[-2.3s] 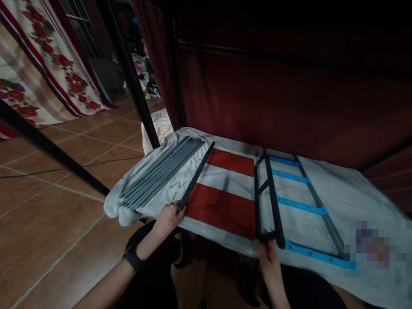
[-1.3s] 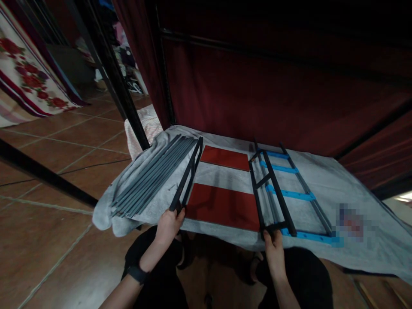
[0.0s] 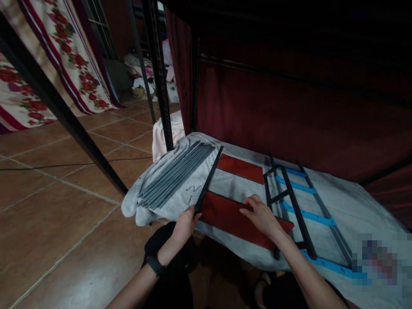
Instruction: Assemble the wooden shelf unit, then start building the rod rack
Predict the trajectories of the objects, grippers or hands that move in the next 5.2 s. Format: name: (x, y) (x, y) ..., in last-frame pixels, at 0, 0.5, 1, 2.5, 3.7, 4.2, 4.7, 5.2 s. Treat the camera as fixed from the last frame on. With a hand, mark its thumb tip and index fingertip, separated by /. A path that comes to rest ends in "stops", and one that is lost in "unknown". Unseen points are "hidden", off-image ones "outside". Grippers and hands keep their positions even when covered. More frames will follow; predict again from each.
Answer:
black metal side frame: (209, 179) (209, 178) (209, 178) (197, 178) (201, 178) stops
large red-brown wooden board: (239, 220) (241, 226) (243, 227) (231, 227) (239, 228) stops
right hand: (243, 209)/(243, 208) (243, 220)/(242, 218) (221, 216)/(212, 198) (207, 210)/(198, 197) (207, 208)/(202, 203) stops

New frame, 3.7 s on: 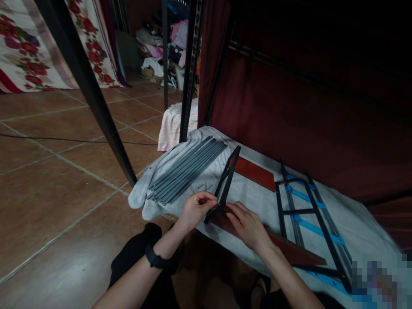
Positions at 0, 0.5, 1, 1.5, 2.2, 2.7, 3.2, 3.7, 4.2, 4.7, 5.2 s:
large red-brown wooden board: (264, 240) (263, 240) (263, 238) (263, 239) (260, 239) (254, 239) (253, 238) (252, 239) (254, 239) (254, 238) (262, 240)
right hand: (230, 214)/(223, 207) (230, 212)/(222, 207) (231, 213)/(222, 207) (230, 213)/(221, 206) (229, 213)/(221, 206) (227, 213)/(219, 204) (227, 213)/(221, 208) (228, 213)/(222, 207) (229, 214)/(226, 203) (228, 214)/(220, 198) (228, 211)/(219, 196)

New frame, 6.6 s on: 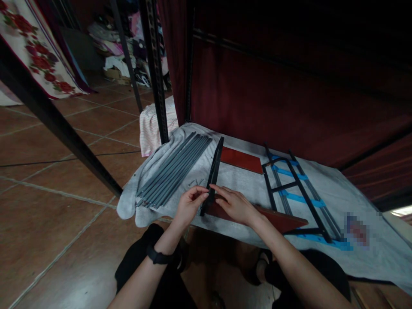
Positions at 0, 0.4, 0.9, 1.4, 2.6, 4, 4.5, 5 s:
left hand: (208, 195)/(207, 195) (208, 195)/(208, 195) (207, 195)/(208, 188) (208, 194)/(207, 194) (197, 212)/(201, 212) (200, 212)/(202, 205) (199, 212)/(201, 210) (199, 211)/(203, 204)

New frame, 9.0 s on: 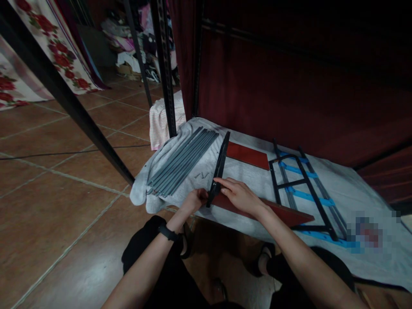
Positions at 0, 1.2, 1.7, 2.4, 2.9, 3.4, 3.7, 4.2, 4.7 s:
small silver screw: (198, 175) (198, 175) (198, 175) (195, 177) (225, 196) (295, 241) hidden hidden hidden
left hand: (205, 203)/(207, 200) (214, 185)/(213, 186) (214, 185)/(213, 187) (189, 177)/(192, 175) (193, 176)/(196, 176) (288, 247)/(289, 248) (335, 266)/(344, 268) (294, 215)/(298, 207) (299, 219)/(312, 208)
right hand: (223, 190)/(212, 180) (221, 192)/(212, 179) (222, 193)/(213, 177) (222, 197)/(216, 178) (251, 211)/(249, 190) (304, 246)/(283, 232) (334, 262)/(314, 246) (341, 224)/(328, 220) (332, 219)/(321, 214)

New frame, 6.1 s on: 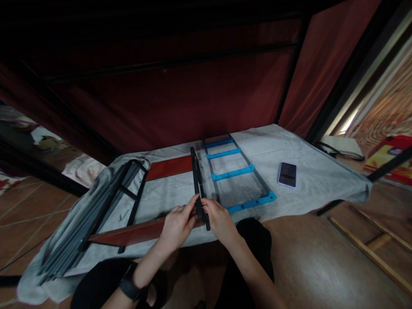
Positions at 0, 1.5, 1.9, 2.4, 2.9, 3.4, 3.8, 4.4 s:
left hand: (193, 216)/(199, 197) (194, 214)/(197, 212) stops
right hand: (207, 209)/(198, 203) (204, 206)/(201, 209) (205, 203)/(203, 207) (204, 208)/(206, 215) (203, 207)/(204, 213) (206, 205)/(207, 213) (206, 205)/(208, 214) (203, 208)/(204, 211)

